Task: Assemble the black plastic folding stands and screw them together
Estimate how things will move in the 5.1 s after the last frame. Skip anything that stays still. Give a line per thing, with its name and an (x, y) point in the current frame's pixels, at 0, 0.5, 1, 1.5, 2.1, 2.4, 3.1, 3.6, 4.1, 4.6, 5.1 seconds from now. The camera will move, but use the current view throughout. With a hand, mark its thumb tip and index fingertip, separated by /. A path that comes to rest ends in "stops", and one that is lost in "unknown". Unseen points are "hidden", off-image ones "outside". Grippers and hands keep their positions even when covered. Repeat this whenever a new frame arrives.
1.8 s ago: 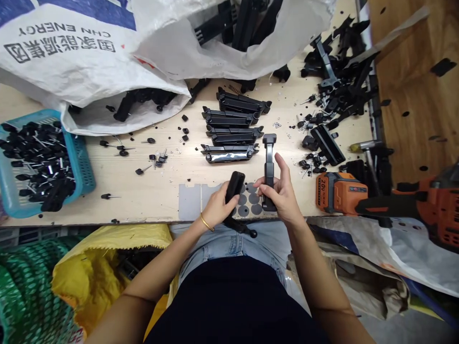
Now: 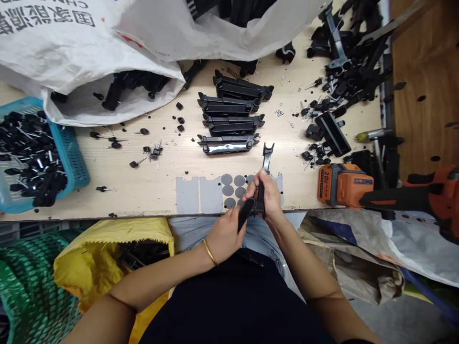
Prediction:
black plastic folding stand body: (245, 214) (246, 214) (241, 192) (240, 177) (231, 175) (231, 175) (229, 175) (233, 175) (232, 173) (231, 170) (232, 168)
black forked plastic arm: (264, 178) (265, 176) (277, 177) (274, 175) (274, 175) (274, 175) (273, 174) (275, 173) (278, 175) (274, 178) (273, 176)
black-headed screw: hidden hidden hidden hidden (308, 136) (288, 150) hidden hidden hidden hidden hidden
black-headed screw: hidden hidden hidden hidden hidden (154, 148) (198, 171) hidden hidden hidden hidden
left hand: (244, 219)/(246, 213) (241, 221)/(244, 211) (230, 195)/(236, 186) (235, 180)/(244, 170) (155, 130)/(155, 124) (153, 149)/(150, 146) (194, 169)/(199, 167) (208, 173)/(212, 171) (209, 170)/(214, 165) (215, 187)/(209, 168) (210, 184)/(207, 165)
right hand: (262, 167)/(255, 183) (263, 166)/(257, 183) (267, 176)/(260, 188) (303, 107)/(302, 103) (305, 141)/(305, 133) (292, 155)/(290, 146) (259, 178)/(252, 178) (252, 185)/(250, 167) (255, 185)/(248, 171) (255, 183)/(252, 169) (244, 181)/(235, 163)

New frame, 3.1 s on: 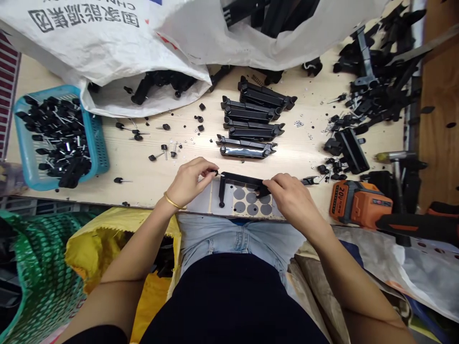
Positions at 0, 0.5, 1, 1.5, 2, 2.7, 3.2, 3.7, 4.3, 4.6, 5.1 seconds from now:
black plastic folding stand body: (242, 181) (246, 181) (245, 179) (245, 175) (246, 174) (234, 183) (254, 182) (247, 216) (272, 260) (240, 177) (244, 175)
assembled black folding stand: (267, 96) (267, 96) (267, 96) (267, 96) (267, 96) (267, 96) (267, 96) (267, 96) (267, 96) (267, 96) (258, 100)
assembled black folding stand: (246, 148) (246, 148) (246, 148) (246, 148) (246, 148) (246, 148) (246, 148) (246, 148) (246, 148) (246, 148) (247, 159)
left hand: (213, 171)/(217, 170) (224, 176)/(228, 175) (225, 173)/(230, 169) (228, 191)/(223, 171) (223, 187)/(222, 168) (227, 178)/(226, 174) (235, 203)/(254, 172) (234, 212)/(250, 198) (272, 275)/(267, 227) (259, 190)/(264, 179) (263, 187)/(263, 151)
right hand: (274, 187)/(266, 187) (266, 193)/(265, 175) (267, 193)/(262, 179) (268, 191)/(268, 178) (259, 189)/(252, 170) (238, 186)/(224, 174) (271, 194)/(271, 184) (256, 230)/(263, 219) (246, 218)/(224, 208) (311, 159)/(304, 155) (256, 104)/(256, 91)

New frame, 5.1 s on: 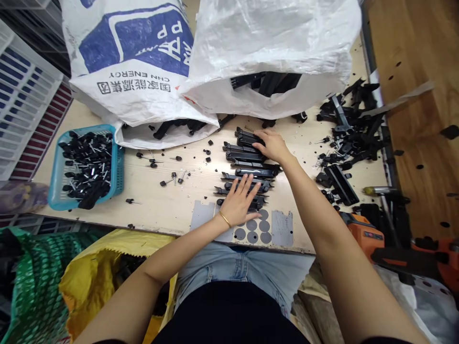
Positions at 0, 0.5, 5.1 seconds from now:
black plastic folding stand body: (242, 203) (238, 221) (238, 221)
orange cordless driver: (405, 256) (405, 256) (256, 221)
assembled black folding stand: (255, 140) (257, 153) (257, 153)
left hand: (261, 214)/(259, 181) (233, 184)/(228, 157) (264, 220)/(262, 195)
right hand: (253, 143)/(254, 133) (282, 170)/(285, 153) (214, 222)/(215, 196)

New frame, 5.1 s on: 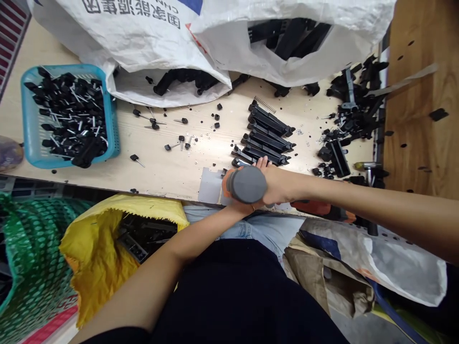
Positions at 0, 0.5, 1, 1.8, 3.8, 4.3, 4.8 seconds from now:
orange cordless driver: (262, 191) (345, 174) (352, 136) (347, 155) (336, 211) (362, 218) (388, 226)
assembled black folding stand: (247, 161) (247, 161) (247, 161) (247, 161) (259, 175) (255, 171) (252, 167)
left hand: (272, 188)/(272, 165) (280, 181)/(271, 163) (278, 124)/(275, 113) (277, 124)/(272, 112) (264, 168)/(268, 152) unknown
right hand: (231, 186)/(231, 162) (307, 178)/(297, 165) (322, 141)/(320, 136) (320, 161)/(308, 151) (311, 211)/(295, 193) unknown

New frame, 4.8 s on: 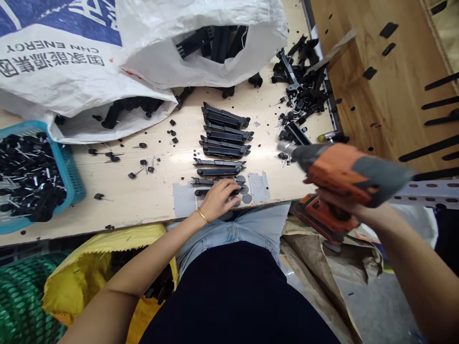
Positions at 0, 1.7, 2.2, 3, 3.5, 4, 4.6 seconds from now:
orange cordless driver: (337, 189) hidden hidden (369, 170) (365, 172) (299, 184) (299, 184)
left hand: (240, 195)/(240, 186) (220, 187)/(227, 168) (220, 187)/(227, 169) (240, 193)/(238, 190) (240, 195)/(237, 190) (241, 170)/(238, 166) (235, 189)/(235, 186)

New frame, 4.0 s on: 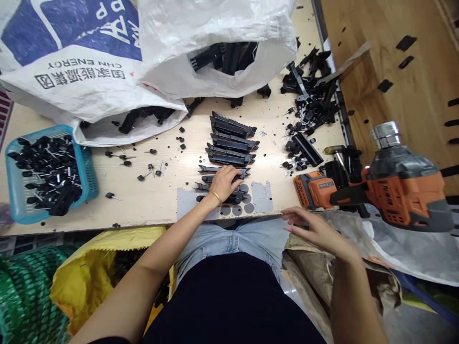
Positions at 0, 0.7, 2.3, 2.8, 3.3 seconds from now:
black plastic folding stand body: (221, 199) (222, 197) (220, 192) (139, 276) hidden
left hand: (244, 179)/(242, 175) (236, 198)/(236, 196) (180, 190)/(179, 181) (116, 281)/(103, 284) (141, 239)/(141, 248)
right hand: (288, 228)/(284, 216) (223, 132)/(232, 125) (207, 188)/(209, 172) (131, 282)/(123, 267) (199, 193)/(201, 193)

